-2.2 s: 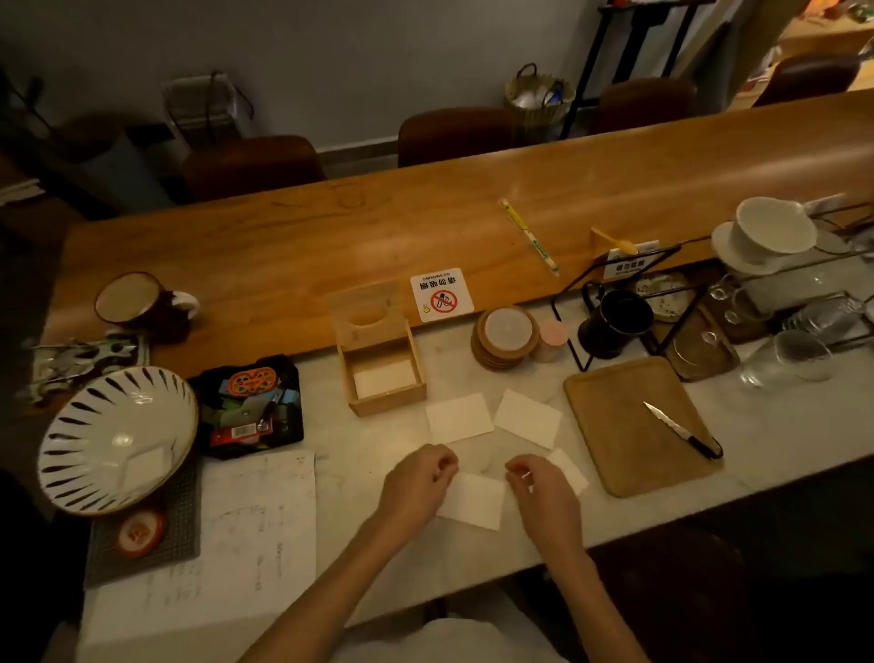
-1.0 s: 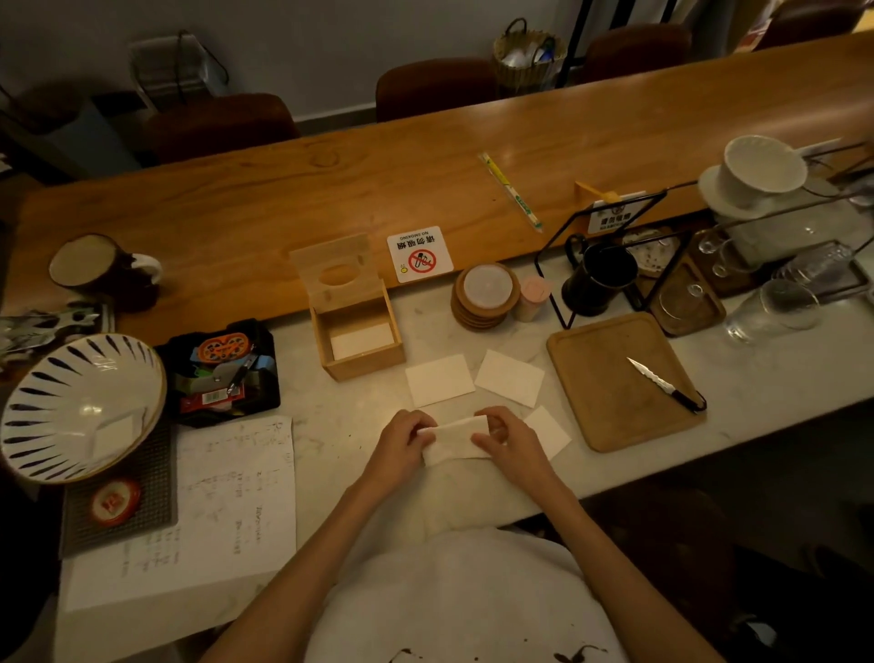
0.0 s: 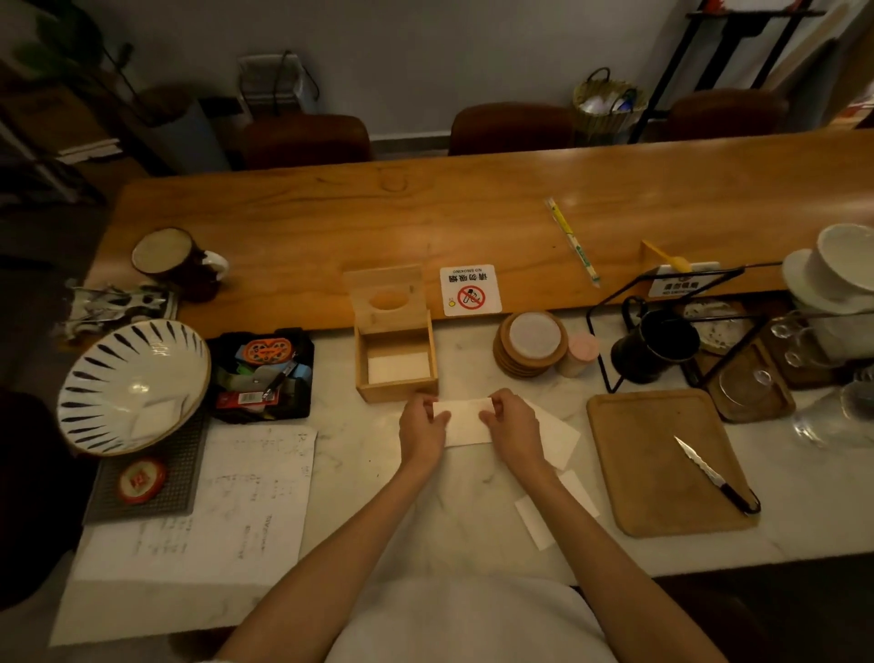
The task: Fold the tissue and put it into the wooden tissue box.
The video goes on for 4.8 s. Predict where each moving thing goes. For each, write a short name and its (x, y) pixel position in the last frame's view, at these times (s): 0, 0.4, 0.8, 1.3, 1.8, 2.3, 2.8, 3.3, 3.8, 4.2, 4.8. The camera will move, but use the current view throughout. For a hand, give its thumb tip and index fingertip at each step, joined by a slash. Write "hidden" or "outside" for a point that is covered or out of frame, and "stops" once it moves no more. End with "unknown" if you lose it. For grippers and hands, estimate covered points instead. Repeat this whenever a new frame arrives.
white folded tissue: (464, 421) (468, 422) (467, 431) (540, 438) (548, 435) (557, 436) (552, 513) (555, 512) (497, 453) (484, 459) (481, 454)
left hand: (447, 411)/(438, 402) (448, 418)/(444, 403) (449, 420)/(446, 406) (525, 415)/(529, 407) (536, 424)/(540, 399) (540, 429)/(539, 406) (538, 508)/(527, 491) (532, 509)/(518, 478) (469, 453)/(474, 447) (456, 469)/(467, 433) (456, 458)/(474, 445)
right hand: (484, 414)/(489, 404) (485, 415)/(494, 401) (483, 423)/(482, 409) (553, 433)/(553, 421) (561, 436)/(567, 416) (572, 429)/(572, 407) (563, 490)/(550, 465) (563, 491)/(560, 471) (521, 462)/(516, 444) (510, 457)/(510, 423) (502, 456)/(494, 437)

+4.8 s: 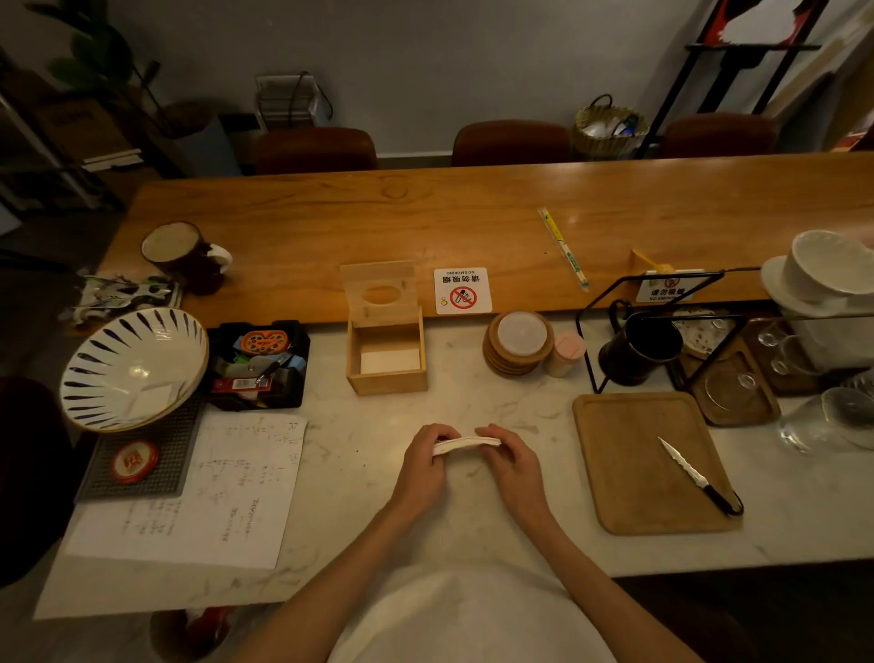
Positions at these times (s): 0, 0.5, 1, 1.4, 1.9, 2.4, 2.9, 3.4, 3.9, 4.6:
white folded tissue: (466, 444) (468, 445) (470, 440) (467, 447) (442, 455) (416, 421) (379, 333) (376, 361) stops
left hand: (441, 450)/(459, 436) (451, 447)/(462, 429) (446, 436)/(448, 429) (443, 441)/(448, 440) (421, 440)/(428, 442) (400, 401)/(411, 392) (354, 368)/(351, 332) stops
right hand: (487, 449)/(479, 429) (492, 447)/(485, 435) (495, 444)/(494, 423) (493, 447)/(493, 434) (469, 445)/(472, 416) (419, 411)/(411, 403) (384, 320)/(377, 314) (388, 360)/(380, 356) (385, 362)/(374, 349) (387, 363)/(385, 356)

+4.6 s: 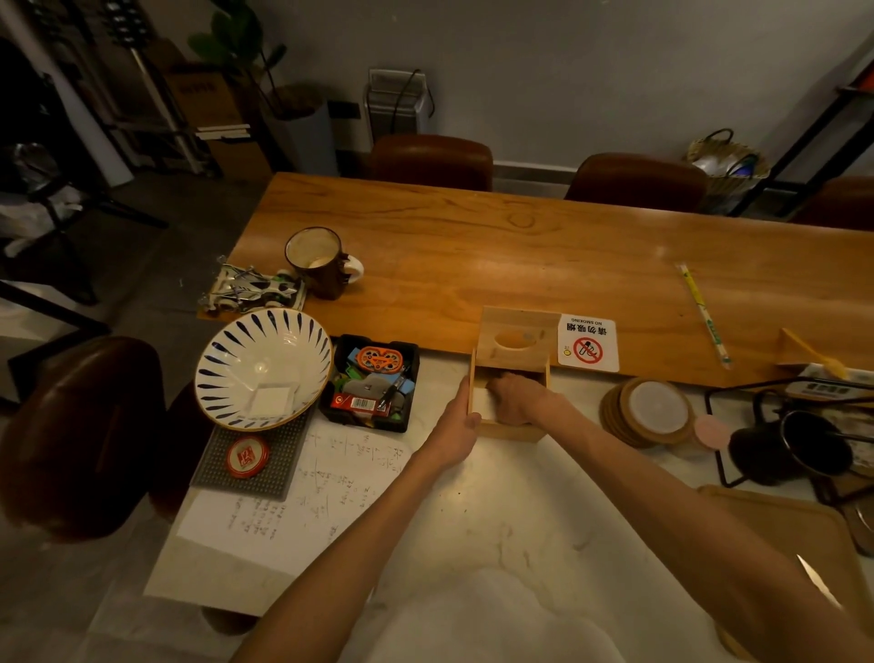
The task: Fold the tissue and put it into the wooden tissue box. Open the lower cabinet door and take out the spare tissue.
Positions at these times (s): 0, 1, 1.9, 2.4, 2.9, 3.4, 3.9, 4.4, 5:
white folded tissue: (486, 402) (505, 407) hidden hidden hidden hidden hidden hidden hidden
wooden tissue box with hinged lid: (507, 398) (507, 398) (519, 505) (521, 538) (521, 538) (523, 538) (514, 530) stops
left hand: (475, 415)/(469, 373) (476, 403)/(476, 394) (484, 511)/(487, 460) (494, 551)/(498, 524) (484, 534)/(480, 519) (499, 550)/(486, 502) (464, 576)/(444, 525) (456, 640)/(441, 580) (457, 632)/(445, 582)
right hand: (500, 406)/(494, 395) (532, 407)/(535, 403) (564, 498)/(558, 466) (540, 543)/(526, 514) (509, 537)/(502, 508) (593, 551)/(558, 518) (591, 617)/(601, 557) outside/(577, 607) (545, 658)/(576, 602)

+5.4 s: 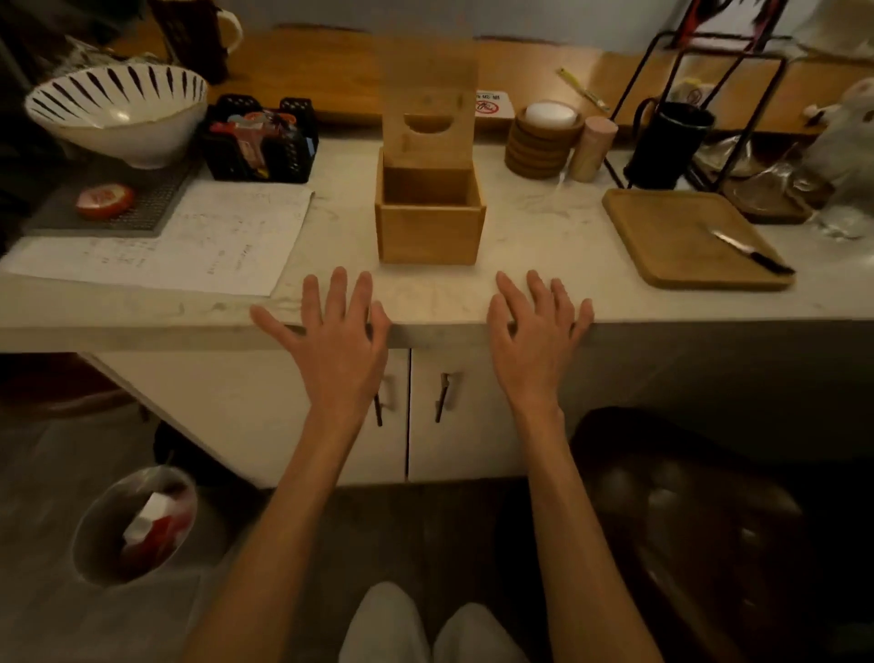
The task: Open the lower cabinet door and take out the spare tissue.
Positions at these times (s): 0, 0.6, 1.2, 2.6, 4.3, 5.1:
white cabinet door with metal handle: (266, 410) (266, 410) (301, 452) (40, 634) (235, 547) (299, 433)
thick stack of white tissues: hidden hidden hidden (235, 367) (345, 483) (474, 452)
left hand: (374, 306)/(366, 278) (369, 303)/(362, 298) (347, 436)/(385, 450) (77, 371)/(51, 357) (193, 589)/(197, 552) (383, 361)/(313, 364)
right hand: (503, 298)/(505, 275) (515, 297)/(516, 287) (453, 438)/(455, 400) (238, 359)/(250, 364) (354, 483)/(340, 466) (474, 452)/(479, 435)

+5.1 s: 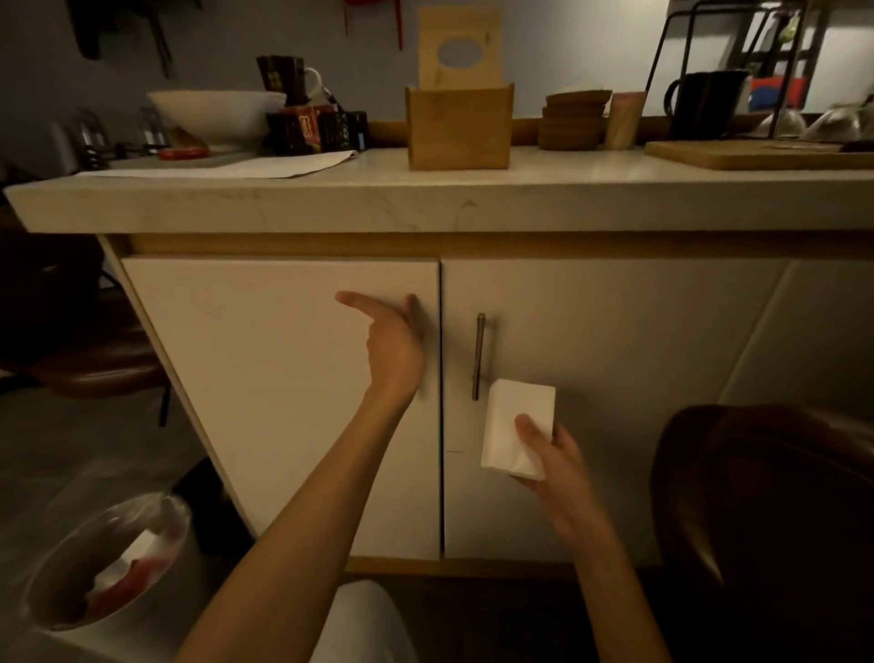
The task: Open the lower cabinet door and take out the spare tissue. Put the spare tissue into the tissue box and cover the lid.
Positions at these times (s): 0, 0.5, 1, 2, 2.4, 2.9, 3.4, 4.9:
white cabinet door with metal handle: (307, 403) (295, 376) (295, 376) hidden hidden hidden hidden hidden
thick stack of white tissues: (519, 428) (499, 435) (470, 330) (451, 78) (450, 124) (448, 110) (446, 67) (451, 105)
left hand: (406, 298)/(331, 297) (406, 306)/(334, 296) (368, 307)/(366, 350) (432, 111)/(440, 91) (427, 152)/(420, 141) (424, 145)/(430, 120) (422, 89)/(427, 105) (406, 96)/(414, 114)
right hand: (518, 421)/(525, 410) (499, 428)/(509, 421) (480, 322)/(486, 357) (478, 117)/(473, 88) (457, 149)/(483, 139) (480, 135)/(483, 120) (481, 63)/(485, 96) (456, 103)/(424, 141)

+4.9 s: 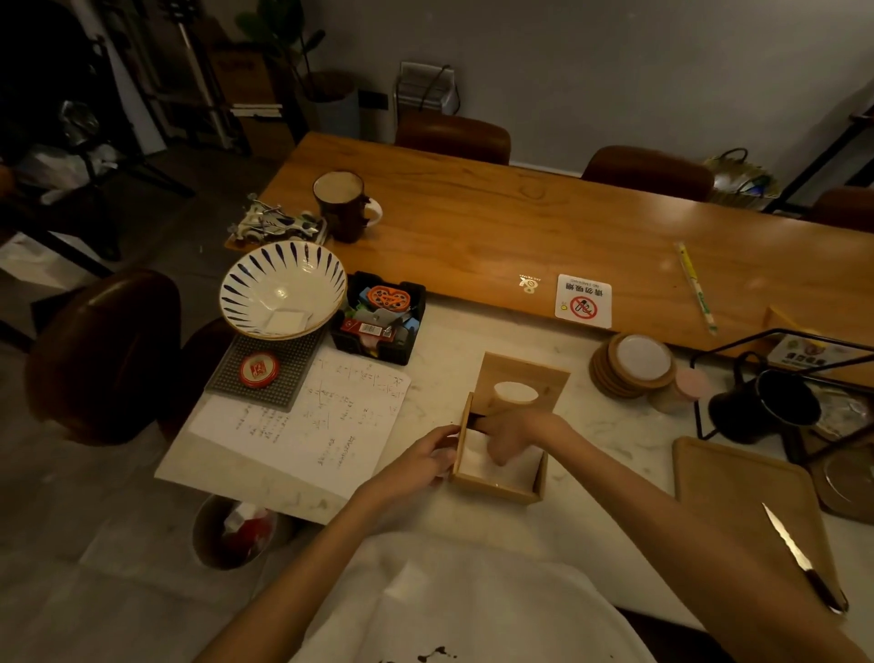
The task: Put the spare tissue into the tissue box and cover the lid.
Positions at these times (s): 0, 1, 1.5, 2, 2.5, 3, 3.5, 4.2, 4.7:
left hand: (457, 449)/(464, 428) (455, 451)/(461, 433) (460, 454)/(476, 425) (472, 449)/(474, 445) (467, 450)/(469, 449) (469, 447)/(471, 449) (456, 404)/(470, 387) (468, 377)/(487, 396) (485, 384)/(494, 404)
right hand: (500, 454)/(471, 424) (492, 462)/(469, 430) (526, 444)/(501, 426) (530, 457)/(530, 455) (530, 455)/(531, 456) (530, 456)/(527, 455) (574, 432)/(573, 416) (580, 408)/(545, 412) (563, 395)/(530, 423)

